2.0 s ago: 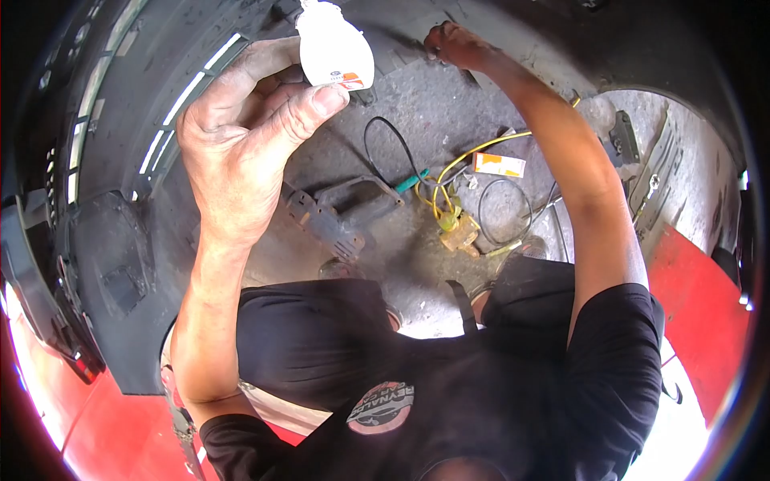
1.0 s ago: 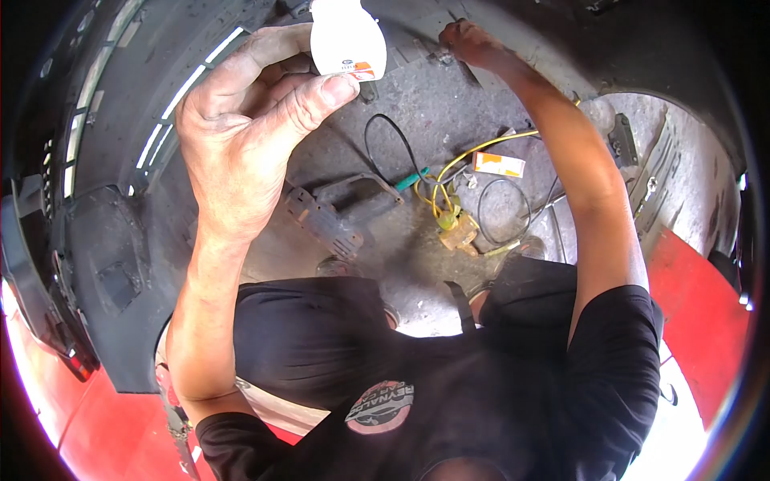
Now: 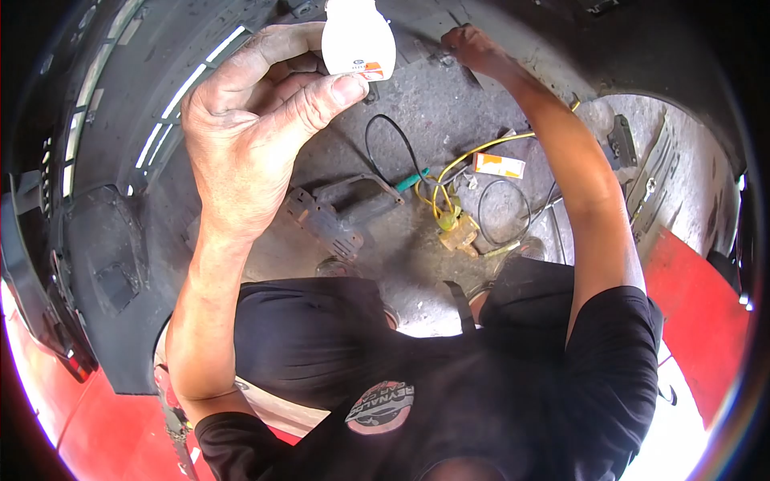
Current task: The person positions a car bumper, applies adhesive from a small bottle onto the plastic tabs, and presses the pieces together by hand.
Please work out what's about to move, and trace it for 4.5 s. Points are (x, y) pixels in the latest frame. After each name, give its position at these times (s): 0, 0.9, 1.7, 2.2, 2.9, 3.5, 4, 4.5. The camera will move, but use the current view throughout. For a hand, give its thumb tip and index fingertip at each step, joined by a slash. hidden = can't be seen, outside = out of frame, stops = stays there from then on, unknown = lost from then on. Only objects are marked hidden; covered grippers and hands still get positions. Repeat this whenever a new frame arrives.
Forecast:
small white glue bottle: (357, 42) (365, 28) (350, 27) (349, 27) (361, 35) (407, 51) (424, 54) (431, 56)
left hand: (359, 90)/(331, 25) (363, 65)/(350, 25) (348, 68)/(333, 24) (346, 65)/(333, 22) (362, 63)/(351, 29) (404, 63)/(398, 46) (417, 61)/(414, 51) (422, 59)/(420, 48)
right hand: (458, 45)/(446, 44) (458, 63)/(458, 64) (447, 65)/(454, 51) (444, 65)/(449, 48) (438, 80)/(433, 55) (485, 100)/(488, 82) (485, 110)/(491, 84) (485, 112)/(492, 85)

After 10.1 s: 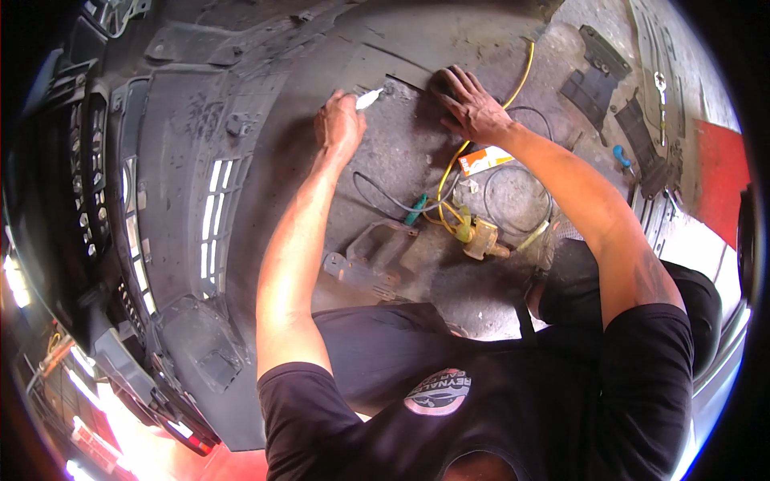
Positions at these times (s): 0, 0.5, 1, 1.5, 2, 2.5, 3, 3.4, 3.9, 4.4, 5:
small white glue bottle: (367, 100) (334, 113) (333, 130) (329, 131) (297, 138) (273, 232) (309, 281) (294, 305) (250, 325) (271, 283) (308, 265)
small black plastic piece: hidden hidden hidden hidden hidden (278, 240) (266, 387) (261, 362) hidden hidden hidden
left hand: (359, 112)/(353, 99) (336, 123)/(327, 113) (337, 138)/(326, 126) (333, 139)/(324, 130) (306, 148)/(300, 144) (292, 238)/(285, 233) (272, 381)/(266, 375) (263, 363)/(265, 358) (320, 322)/(310, 296) (326, 314)/(319, 292) (334, 325)/(319, 309)
right hand: (444, 116)/(435, 87) (442, 133)/(431, 116) (413, 97)/(406, 85) (415, 99)/(405, 88) (421, 95)/(418, 91) (300, 233)/(292, 223) (320, 277)/(310, 270) (304, 301)/(297, 296) (259, 330)/(259, 318) (281, 289)/(272, 265) (314, 269)/(309, 259)

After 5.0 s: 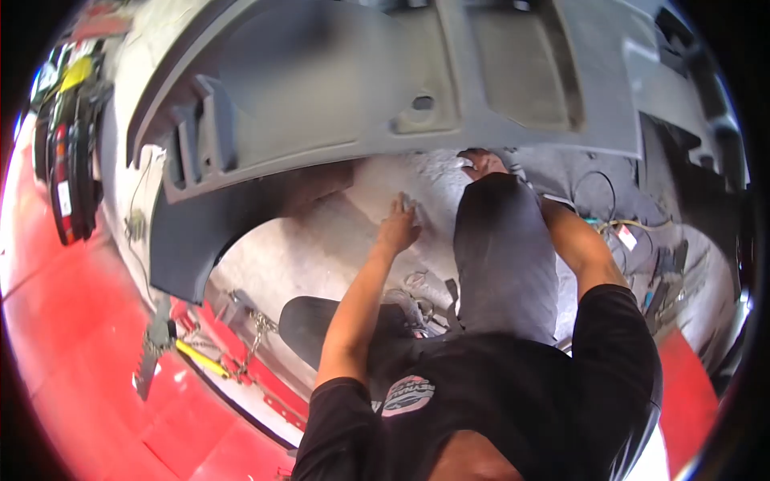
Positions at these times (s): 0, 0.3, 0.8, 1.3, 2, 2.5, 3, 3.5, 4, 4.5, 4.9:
small white glue bottle: (464, 162) (451, 162) (463, 187) (474, 212) stops
grey heat gun: (535, 221) (535, 221) (535, 221) (535, 221) (615, 271) (559, 305) (570, 300) (570, 300) (570, 300) (570, 300) hidden
small black plastic piece: hidden hidden hidden (409, 213) (406, 216) (405, 216) (404, 216) (401, 215) (411, 214) (457, 188) (418, 177)
left hand: (419, 230)/(413, 202) (437, 241)/(434, 216) (379, 209)/(382, 192) (405, 232)/(411, 205) (407, 229)/(411, 204) (406, 229)/(410, 204) (407, 233)/(408, 207) (407, 230)/(409, 203) (414, 229)/(415, 207) (462, 186)/(468, 178) (409, 169)/(418, 164)
right hand: (461, 170)/(460, 155) (451, 168)/(444, 155) (464, 209)/(464, 195) (484, 235)/(493, 211) (597, 276)/(627, 268) (535, 301)/(566, 297) (584, 263)/(601, 256) (649, 229)/(648, 226) (651, 209)/(650, 207) (473, 199)/(478, 196) (438, 175)/(429, 167)

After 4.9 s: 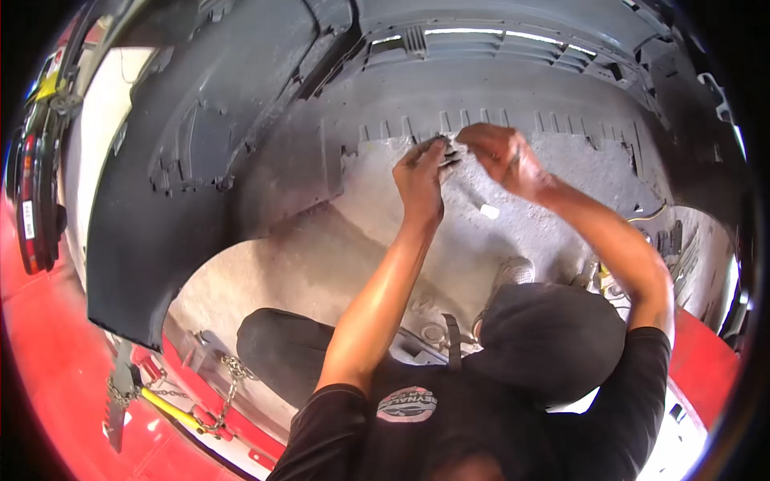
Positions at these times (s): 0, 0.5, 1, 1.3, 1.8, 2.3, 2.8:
small black plastic piece: (449, 155) (393, 169) (361, 175) (353, 167) (357, 167) (357, 170) (353, 160)
left hand: (439, 145)/(446, 143) (386, 157)/(386, 155) (352, 163)/(356, 167) (354, 165)/(353, 162) (351, 168)/(355, 168) (353, 163)/(354, 168) (353, 159)/(351, 168)
right hand: (475, 149)/(465, 139) (433, 153)/(433, 150) (371, 179)/(368, 172) (361, 166)/(364, 164) (360, 165)/(357, 167) (369, 156)/(372, 156) (379, 130)/(385, 115)

